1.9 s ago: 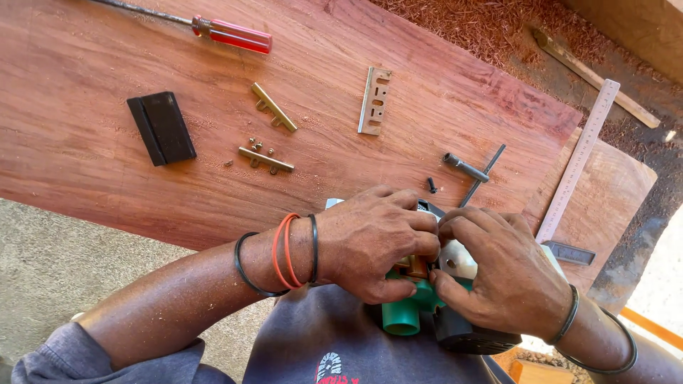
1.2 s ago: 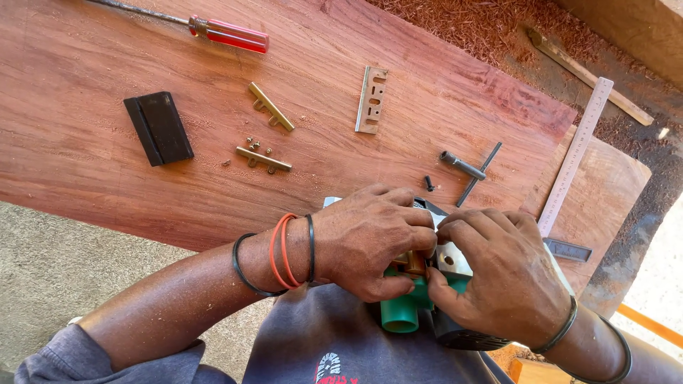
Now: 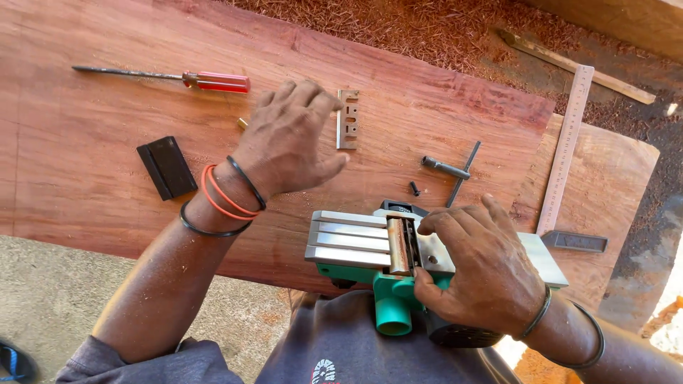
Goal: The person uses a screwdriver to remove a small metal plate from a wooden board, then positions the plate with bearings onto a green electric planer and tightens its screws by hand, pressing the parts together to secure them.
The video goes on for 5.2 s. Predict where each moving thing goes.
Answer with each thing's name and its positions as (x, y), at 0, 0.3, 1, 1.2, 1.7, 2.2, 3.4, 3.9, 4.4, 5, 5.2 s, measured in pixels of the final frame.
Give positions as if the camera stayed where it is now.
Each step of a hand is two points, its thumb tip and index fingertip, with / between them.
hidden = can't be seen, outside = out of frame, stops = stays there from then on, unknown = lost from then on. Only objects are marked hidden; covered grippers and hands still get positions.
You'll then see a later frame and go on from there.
slotted metal blade plate: (348, 119) (348, 119) (351, 118) (351, 117) (348, 144) (354, 132) (353, 160) (355, 165) (357, 170) (409, 246) (422, 266)
green electric planer: (418, 261) (417, 263) (427, 267) (429, 268) (432, 271) (436, 273) (440, 273) (440, 273) (441, 273) (438, 272) (435, 273)
left hand: (339, 154)/(331, 102) (392, 240)/(386, 192) (340, 150)/(340, 86) (341, 148)/(340, 81) (328, 148)/(343, 95) (337, 166)/(348, 100) (331, 176)/(348, 128) (332, 178)/(350, 121) (339, 178)/(361, 118) (392, 274)/(397, 204) (412, 301)/(419, 227)
right hand: (420, 276)/(427, 228) (419, 274)/(428, 229) (423, 279)/(426, 231) (423, 281)/(428, 230) (426, 282)/(431, 234) (430, 283)/(433, 232) (432, 282)/(433, 229) (432, 282)/(432, 231) (433, 283)/(435, 229) (429, 284)/(434, 233) (426, 286)/(432, 230)

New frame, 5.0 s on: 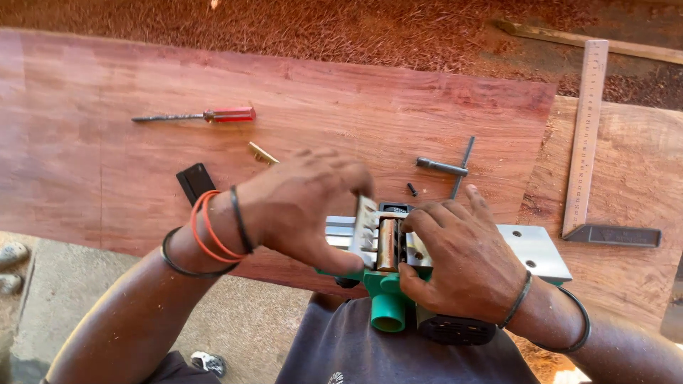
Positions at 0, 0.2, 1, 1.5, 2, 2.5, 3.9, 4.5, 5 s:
slotted metal blade plate: (366, 230) (378, 248) (384, 240) stops
left hand: (353, 257)/(360, 196) (369, 281)/(382, 215) (377, 270)/(383, 213) (380, 267)/(388, 209) (381, 269)/(394, 212) (384, 272)/(382, 227) (369, 268)/(371, 224) (370, 267)/(377, 211) (374, 274)/(386, 213)
right hand: (404, 271)/(408, 222) (402, 273)/(404, 219) (401, 273)/(405, 230) (411, 264)/(417, 228) (428, 254)/(432, 212) (419, 275)/(413, 253) (390, 273)/(392, 252) (391, 271)/(398, 246) (397, 275)/(402, 247)

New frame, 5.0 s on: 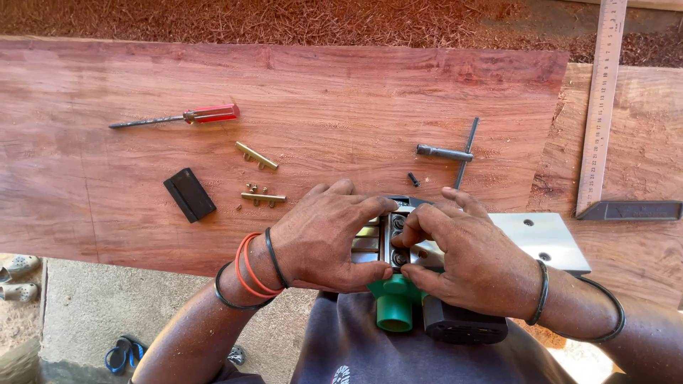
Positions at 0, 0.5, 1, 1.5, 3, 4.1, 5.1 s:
left hand: (384, 276)/(393, 209) (386, 274)/(393, 208) (385, 275)/(389, 210) (384, 276)/(386, 218) (375, 275)/(381, 220) (378, 273)/(380, 208) (378, 275)/(378, 218)

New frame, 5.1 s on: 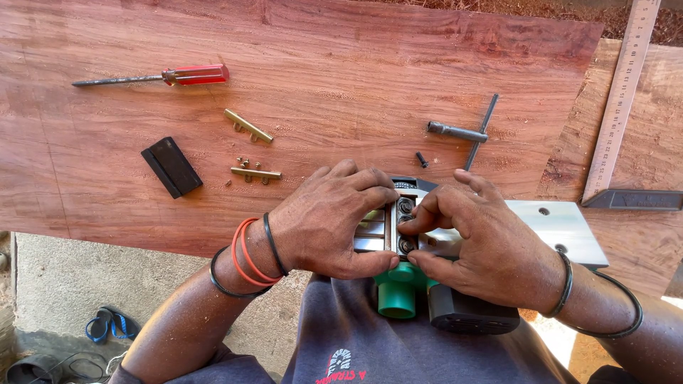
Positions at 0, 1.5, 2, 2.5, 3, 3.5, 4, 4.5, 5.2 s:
left hand: (391, 265)/(390, 203) (390, 263)/(394, 197) (389, 264)/(392, 198) (390, 264)/(392, 196) (387, 264)/(391, 195) (397, 262)/(401, 199) (395, 265)/(394, 190) (390, 263)/(388, 188) (389, 264)/(386, 192)
right hand: (418, 260)/(420, 231) (418, 260)/(424, 231) (417, 258)/(420, 230) (417, 259)/(420, 229) (416, 259)/(420, 231) (412, 263)/(411, 226) (446, 257)/(411, 228) (432, 249)/(405, 228) (416, 217)/(411, 198)

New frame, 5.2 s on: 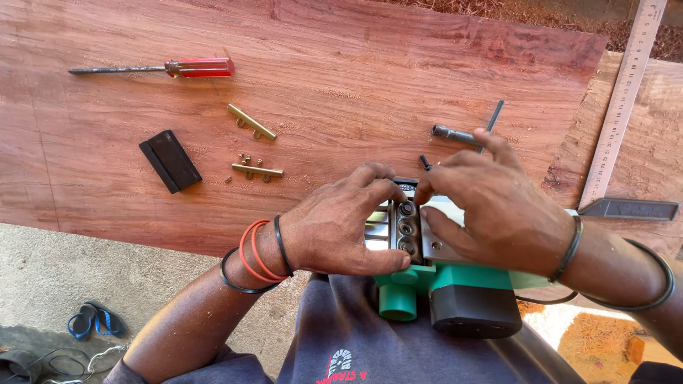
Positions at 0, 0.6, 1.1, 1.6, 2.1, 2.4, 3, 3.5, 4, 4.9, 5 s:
left hand: (401, 267)/(397, 194) (399, 266)/(397, 195) (399, 267)/(394, 197) (400, 266)/(395, 197) (401, 267)/(394, 197) (400, 266)/(393, 196) (399, 267)/(389, 200) (401, 266)/(394, 198) (402, 268)/(393, 200) stops
right hand: (428, 220)/(423, 201) (411, 212)/(417, 204) (407, 213)/(412, 199) (407, 208)/(417, 203) (410, 210)/(416, 201) (409, 209)/(419, 202) (407, 208)/(423, 204) (410, 209)/(417, 200) (408, 209)/(417, 200) (409, 223)/(415, 207) (418, 250)/(416, 242)

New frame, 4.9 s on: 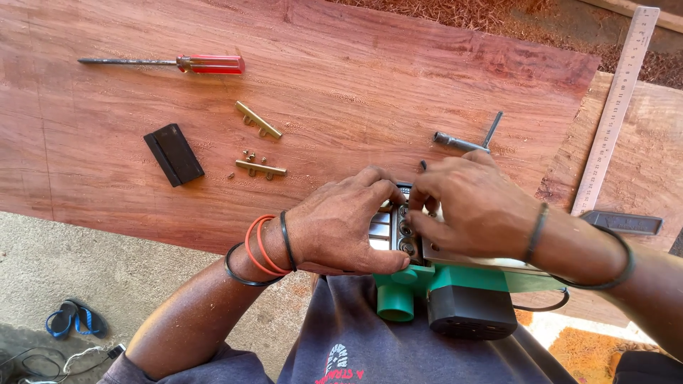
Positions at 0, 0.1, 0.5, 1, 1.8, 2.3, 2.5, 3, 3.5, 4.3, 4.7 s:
slotted metal blade plate: (403, 229) (402, 228) (402, 226) (400, 227) (399, 227) (400, 228) (401, 230) (405, 232) (407, 233) (415, 246) (415, 246)
green electric planer: (429, 257) (428, 261) (428, 255) (428, 256) (428, 257) (429, 257) (429, 257) (430, 257) (434, 258) (443, 269) (443, 269)
left hand: (402, 265)/(387, 204) (400, 264)/(391, 202) (400, 264)/(396, 199) (399, 267)/(391, 201) (399, 267)/(395, 201) (400, 266)/(393, 199) (385, 271)/(391, 201) (376, 279)/(389, 243) (387, 289)/(403, 255) (370, 299)/(373, 249) (321, 280)/(306, 243)
right hand: (410, 224)/(416, 209) (419, 249)/(417, 242) (414, 254)/(414, 245) (421, 256)/(413, 248) (419, 257)/(414, 249) (415, 257)/(413, 247) (416, 257)/(415, 248) (429, 228)/(423, 215) (417, 222)/(415, 215) (470, 136)/(469, 128) (427, 187)/(433, 181)

